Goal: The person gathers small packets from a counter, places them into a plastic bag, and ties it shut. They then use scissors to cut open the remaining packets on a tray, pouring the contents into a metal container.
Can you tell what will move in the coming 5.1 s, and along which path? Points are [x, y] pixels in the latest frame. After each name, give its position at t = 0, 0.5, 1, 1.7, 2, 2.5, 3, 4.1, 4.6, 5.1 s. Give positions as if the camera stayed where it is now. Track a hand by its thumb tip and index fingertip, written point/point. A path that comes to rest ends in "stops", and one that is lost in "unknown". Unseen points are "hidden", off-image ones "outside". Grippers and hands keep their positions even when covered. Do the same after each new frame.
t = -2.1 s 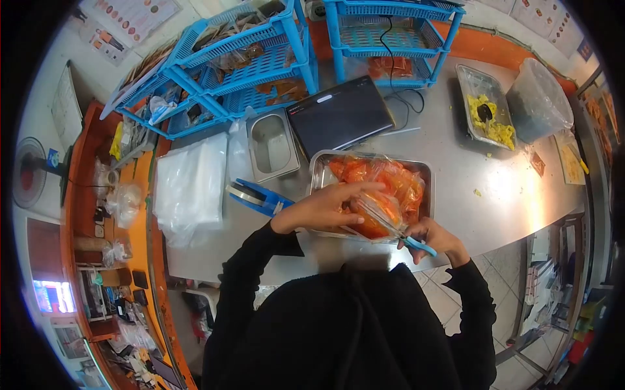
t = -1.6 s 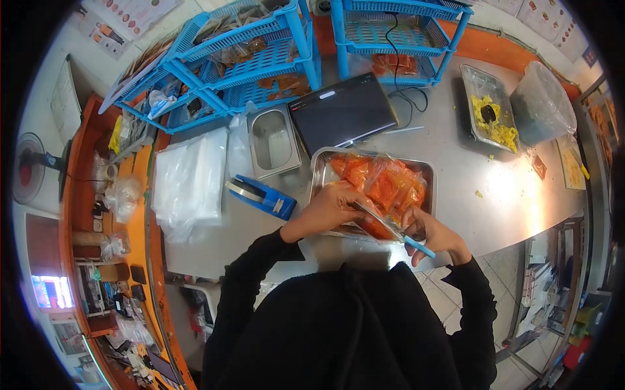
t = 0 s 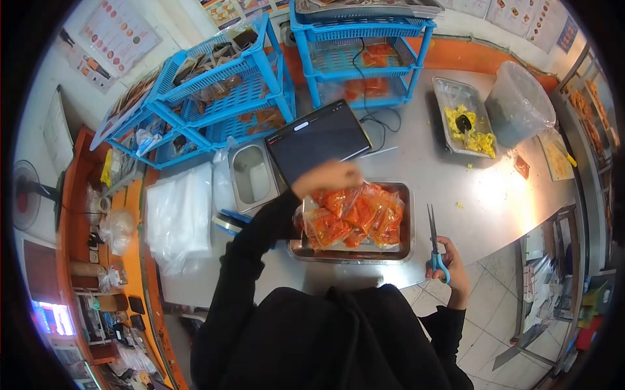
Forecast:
blue-handled scissors: [436, 251] [407, 253] [412, 269] [398, 265] [397, 267] [397, 268] [392, 266] [397, 252] [434, 251] [431, 249]
orange sauce packet: [368, 202] [368, 201] [372, 207] [357, 241] [360, 242] [353, 251] [349, 251] [353, 245] [383, 55] [383, 55]
left hand: [361, 180]/[360, 172] [358, 203]/[359, 190] [363, 195]/[360, 191] [361, 222]/[375, 204] [350, 236]/[362, 216] [352, 241]/[354, 236] [352, 238]/[353, 230] [364, 236]/[362, 231] [394, 177]/[393, 168] [360, 233]/[358, 224]
right hand: [429, 277]/[433, 239] [403, 277]/[406, 238] [403, 295]/[408, 254] [397, 293]/[402, 258] [402, 297]/[400, 260] [404, 300]/[400, 260] [398, 298]/[394, 257] [403, 282]/[392, 224] [435, 279]/[432, 231] [432, 274]/[431, 231]

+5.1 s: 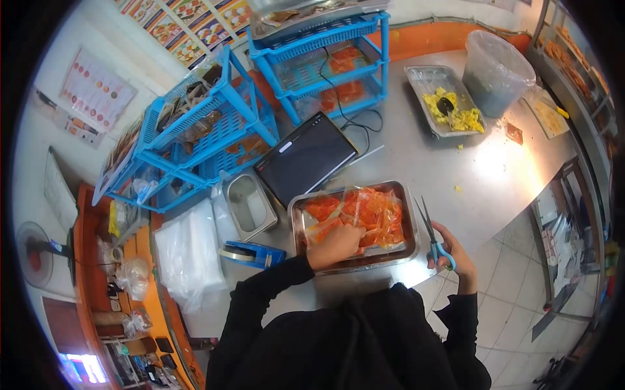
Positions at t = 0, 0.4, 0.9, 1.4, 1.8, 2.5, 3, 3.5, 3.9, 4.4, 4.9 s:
blue-handled scissors: [434, 241] [438, 242] [427, 239] [406, 265] [394, 259] [386, 267] [390, 273] [392, 267] [391, 268] [393, 270] [385, 279]
orange sauce packet: [361, 232] [354, 67] [342, 61] stops
orange sauce packet: hidden [356, 207] [349, 207] [348, 214] [339, 240] [329, 265] [333, 257] [339, 255] [334, 258] [330, 263] [328, 278]
left hand: [361, 239]/[358, 231] [350, 74]/[355, 77] [351, 198]/[349, 184] [341, 188]/[346, 190] [319, 222]/[321, 222] [298, 268]/[321, 249] [316, 258]/[323, 232] [333, 255]/[339, 246] [328, 262]/[335, 249] [323, 265]/[332, 258] [318, 279]/[332, 274]
right hand: [438, 266]/[431, 222] [441, 266]/[435, 225] [427, 261]/[424, 221] [411, 289]/[402, 247] [408, 287]/[391, 251] [413, 295]/[382, 258] [411, 308]/[387, 261] [409, 299]/[385, 257] [411, 299]/[384, 258] [421, 300]/[386, 262] [410, 308]/[380, 269]

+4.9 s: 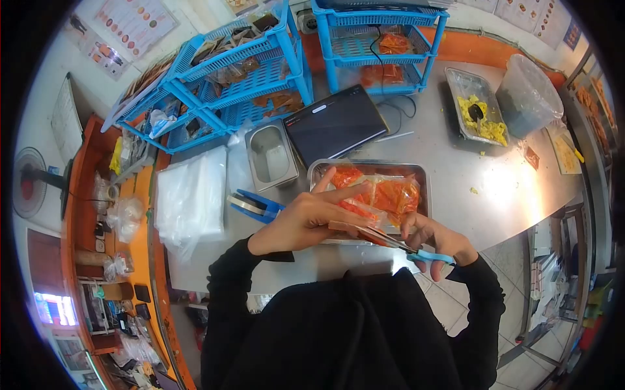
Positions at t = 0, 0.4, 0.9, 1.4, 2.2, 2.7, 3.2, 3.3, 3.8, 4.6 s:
blue-handled scissors: [409, 250] [399, 243] [398, 234] [391, 217] [451, 212] [424, 218] [415, 233] [415, 233] [426, 241] [412, 242]
orange sauce packet: [365, 231] [366, 227] [365, 223] [368, 215] [394, 43] stops
orange sauce packet: hidden hidden hidden hidden [350, 201] [350, 204] [356, 216] [357, 217] [361, 228] [362, 234]
left hand: [350, 233]/[369, 227] [350, 230]/[372, 215] [344, 218]/[349, 209] [353, 208]/[361, 200] [402, 108]/[401, 105] [340, 204]/[342, 188] [351, 210]/[359, 204] [351, 210]/[358, 204] [352, 211]/[360, 206] [357, 211]/[368, 207]
right hand: [427, 284]/[406, 238] [415, 274]/[397, 226] [410, 269]/[390, 216] [405, 247]/[386, 202] [458, 235]/[448, 204] [426, 243]/[422, 207] [418, 255]/[410, 215] [420, 258]/[410, 218] [437, 269]/[415, 227] [426, 270]/[406, 227]

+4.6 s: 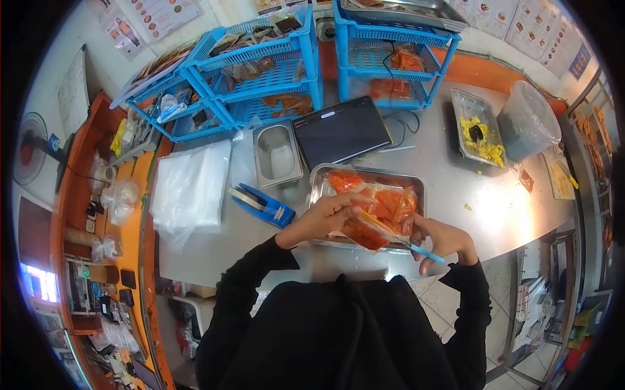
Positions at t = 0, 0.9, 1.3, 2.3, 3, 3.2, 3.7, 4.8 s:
blue-handled scissors: [409, 246] [407, 247] [411, 247] [410, 247] [392, 237] [386, 227] [410, 219] [416, 218]
orange sauce packet: [366, 231] [370, 234] [371, 239] [371, 237] [372, 241] [369, 234] [372, 223] [363, 51]
left hand: [361, 212]/[370, 209] [360, 235]/[368, 228] [363, 244]/[372, 233] [358, 235]/[369, 225] [361, 228]/[378, 187] [366, 224]/[361, 167] [380, 208]/[380, 181] [349, 179]/[351, 164]
right hand: [422, 273]/[405, 232] [426, 277]/[399, 235] [435, 277]/[401, 236] [436, 282]/[403, 236] [406, 270]/[372, 206] [399, 258]/[371, 196] [419, 246]/[402, 199] [420, 241]/[413, 208]

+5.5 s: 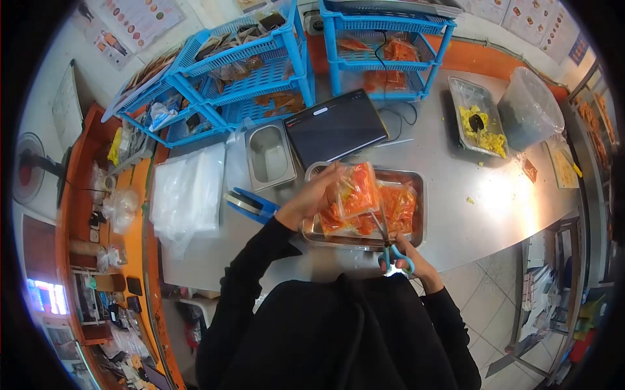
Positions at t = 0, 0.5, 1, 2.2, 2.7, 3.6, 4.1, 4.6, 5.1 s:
blue-handled scissors: [387, 243] [394, 253] [398, 252] [375, 236] [412, 221] [428, 233] [438, 229] [416, 227] [411, 240]
orange sauce packet: [356, 190] [352, 221] [366, 230] [361, 241] [340, 227] [356, 184] [354, 51] stops
left hand: [341, 169]/[347, 173] [321, 211]/[329, 202] [355, 230]/[363, 224] [362, 236]/[369, 188] [354, 215]/[359, 201] [348, 170]/[345, 172] [364, 84]/[360, 82] [333, 209]/[334, 195] [335, 205]/[338, 202]
right hand: [394, 267]/[385, 241] [402, 287]/[392, 243] [408, 286]/[396, 242] [384, 262]/[370, 220] [416, 250]/[409, 211] [435, 256]/[424, 219] [444, 250]/[433, 218] [418, 253]/[412, 218] [409, 267]/[409, 229]

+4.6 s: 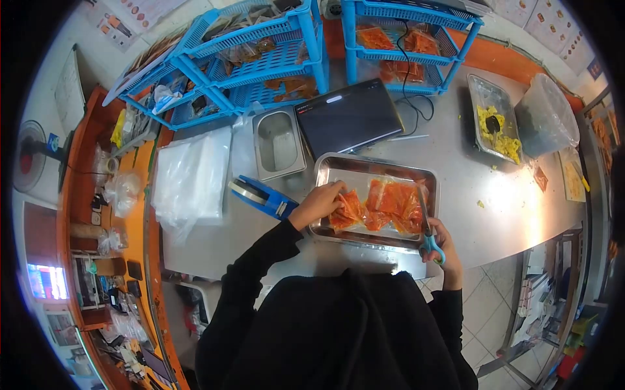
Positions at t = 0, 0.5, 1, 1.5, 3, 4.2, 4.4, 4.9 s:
blue-handled scissors: [428, 230] [421, 243] [418, 256] [419, 253] [435, 239] [420, 246] [415, 246] [397, 238]
orange sauce packet: [346, 210] [348, 212] [364, 204] [379, 222] [385, 231] [364, 231] [361, 234] [363, 238]
left hand: [342, 203]/[344, 188] [345, 200]/[348, 197] [353, 197]/[360, 184] [377, 192]/[384, 188] [366, 215]/[368, 197] [346, 215]/[355, 199] [347, 221]/[356, 204] [352, 230]/[361, 209]
right hand: [428, 259]/[424, 220] [417, 271]/[419, 231] [411, 281]/[424, 237] [425, 287]/[420, 238] [483, 260]/[426, 239] [424, 276]/[423, 237] [419, 274]/[417, 235] [407, 272]/[402, 229]

